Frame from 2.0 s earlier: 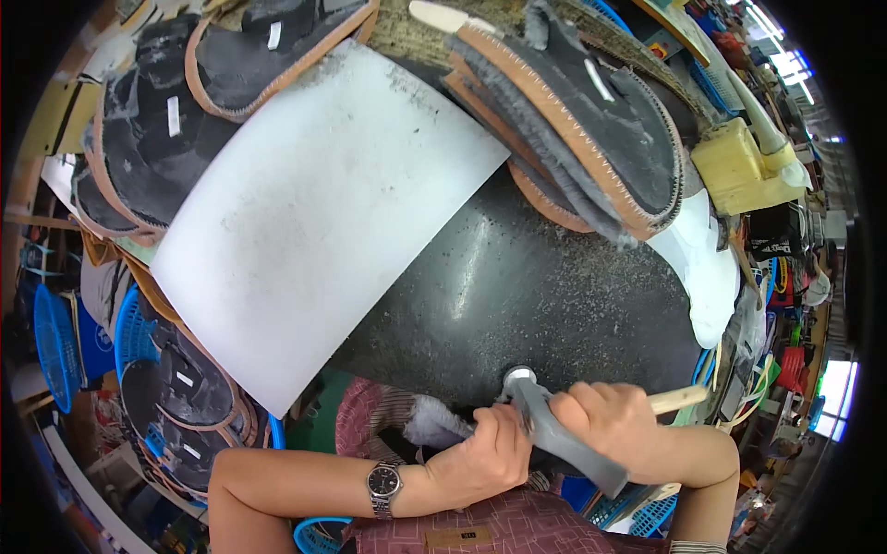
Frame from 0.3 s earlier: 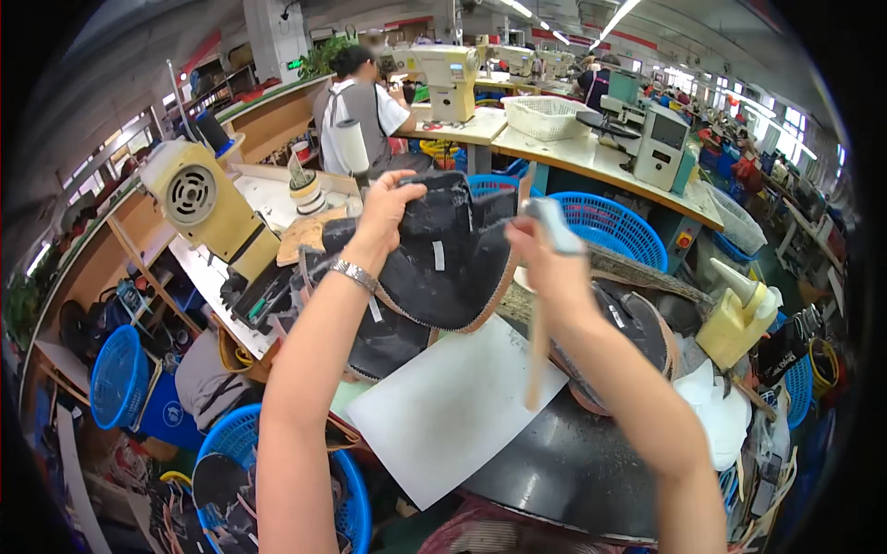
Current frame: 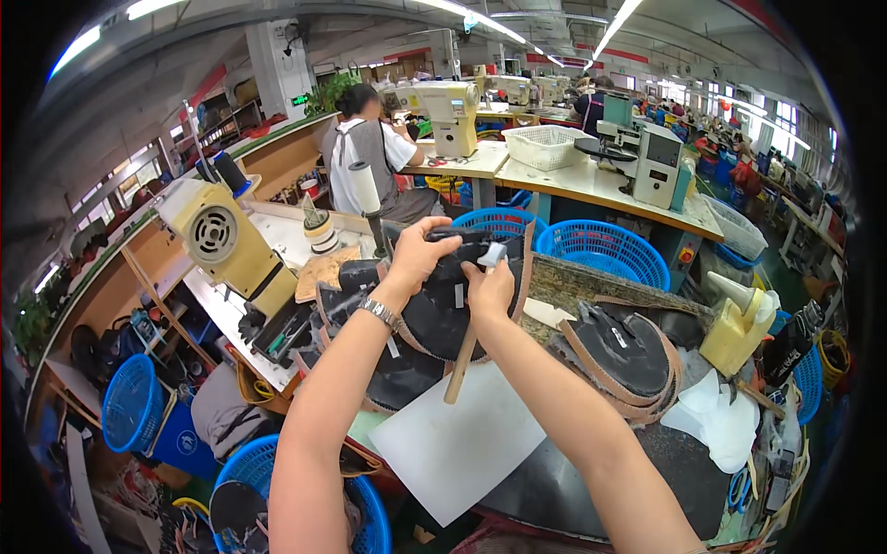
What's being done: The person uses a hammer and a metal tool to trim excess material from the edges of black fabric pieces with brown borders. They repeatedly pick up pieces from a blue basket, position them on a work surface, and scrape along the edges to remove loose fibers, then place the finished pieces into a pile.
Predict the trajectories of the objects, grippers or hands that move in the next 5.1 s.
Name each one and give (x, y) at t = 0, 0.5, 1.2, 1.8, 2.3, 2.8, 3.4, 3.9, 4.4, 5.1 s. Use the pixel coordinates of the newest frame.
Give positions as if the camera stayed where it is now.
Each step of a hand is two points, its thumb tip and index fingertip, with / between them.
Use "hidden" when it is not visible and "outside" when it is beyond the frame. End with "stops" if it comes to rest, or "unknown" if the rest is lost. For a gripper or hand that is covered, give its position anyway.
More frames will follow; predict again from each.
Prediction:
metal hammer with wooden handle: (484, 284) (496, 282) (541, 328) (601, 416) (769, 509) (646, 546) (652, 529) (650, 527) (649, 523) (683, 512)
black fabric piece with brown border: (455, 298) (444, 306) (451, 263) (454, 266) (462, 280) stops
black fabric piece with brown border: hidden hidden (456, 347) (529, 446) (708, 550) outside outside outside outside outside
left hand: (455, 241)/(449, 222) (446, 234)/(426, 222) (416, 228)/(392, 211) (470, 313)/(472, 285) (705, 548)/(717, 521) (591, 539)/(590, 506) (589, 533)/(604, 517) (593, 532)/(600, 519) (597, 541)/(600, 528) (621, 503)/(624, 500)
right hand: (461, 265)/(479, 264) (465, 260)/(478, 265) (511, 315)/(516, 310) (567, 440)/(568, 401) (722, 523)/(753, 496) outside/(644, 536) (648, 535)/(649, 516) (646, 530)/(644, 514) (650, 525)/(643, 507) (662, 525)/(664, 518)

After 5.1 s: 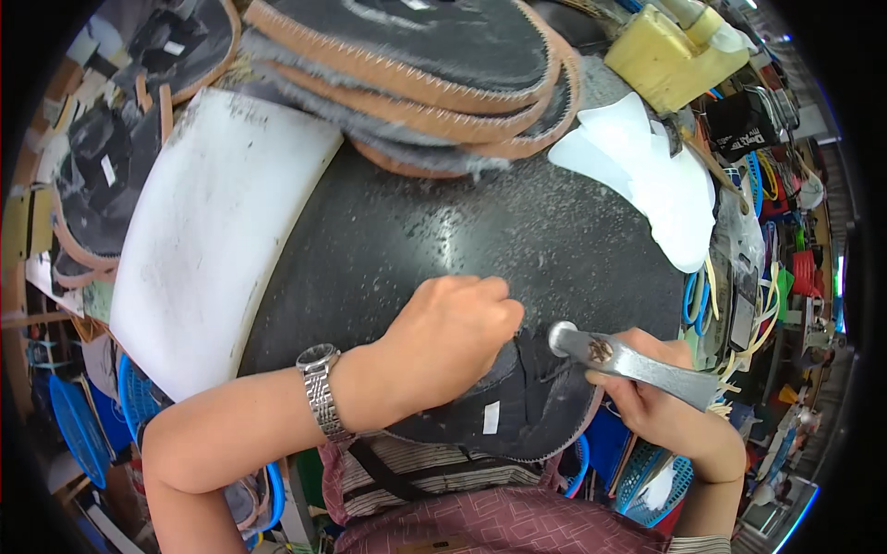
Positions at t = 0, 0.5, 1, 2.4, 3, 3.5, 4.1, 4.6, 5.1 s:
metal hammer with wooden handle: (624, 363) (578, 384) (572, 375) (561, 400) (534, 414) (515, 403) (534, 376) (525, 374) (527, 387)
black fabric piece with brown border: (513, 402) (498, 386) (516, 403) (496, 410) (466, 409) (458, 414) (466, 393) (477, 392) (468, 401)
left hand: (498, 331)/(501, 325) (479, 357)/(490, 333) (474, 373)/(483, 351) (444, 387)/(443, 372) (404, 399)/(415, 375) (411, 397)/(412, 376) (429, 392)/(433, 364) (443, 395)/(438, 369) (444, 391)/(431, 369)
right hand: (585, 383)/(587, 368) (568, 386)/(568, 355) (572, 374)/(566, 338) (564, 394)/(557, 365) (547, 404)/(540, 379) (523, 395)/(513, 370) (533, 387)/(514, 346) (536, 375)/(511, 340) (532, 389)/(510, 352)

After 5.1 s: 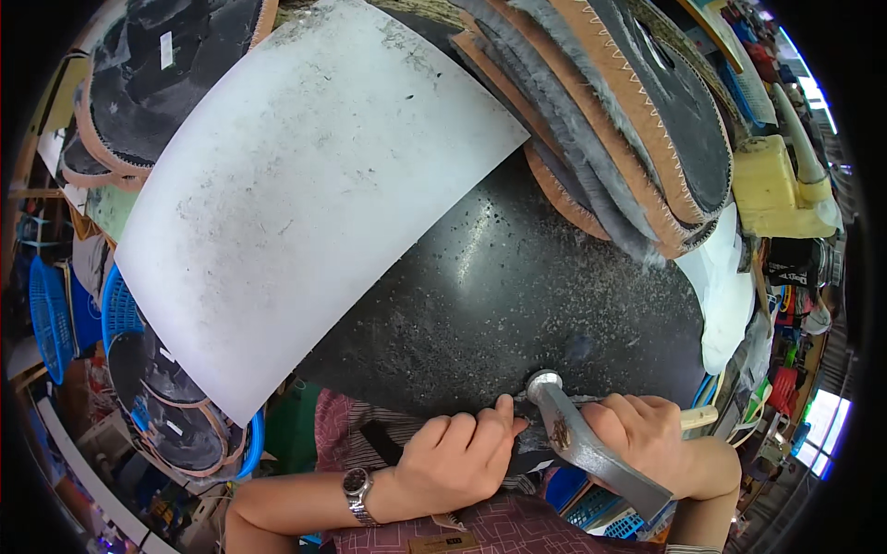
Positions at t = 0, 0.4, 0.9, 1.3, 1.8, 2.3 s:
metal hammer with wooden handle: (589, 446) (590, 450) (608, 439) (593, 436) (637, 428) (791, 332)
black fabric piece with brown border: (531, 443) (534, 446) (551, 449) (549, 455) (550, 455) (662, 83)
left hand: (505, 425)/(506, 404) (504, 428)/(514, 412) (516, 418)/(522, 407) (513, 454)/(518, 432) (527, 447)/(547, 406) outside
right hand: (588, 446)/(590, 414) (586, 449)/(590, 417) (599, 445)/(596, 412) (593, 448)/(592, 416) (608, 435)/(623, 425) (781, 333)/(786, 327)

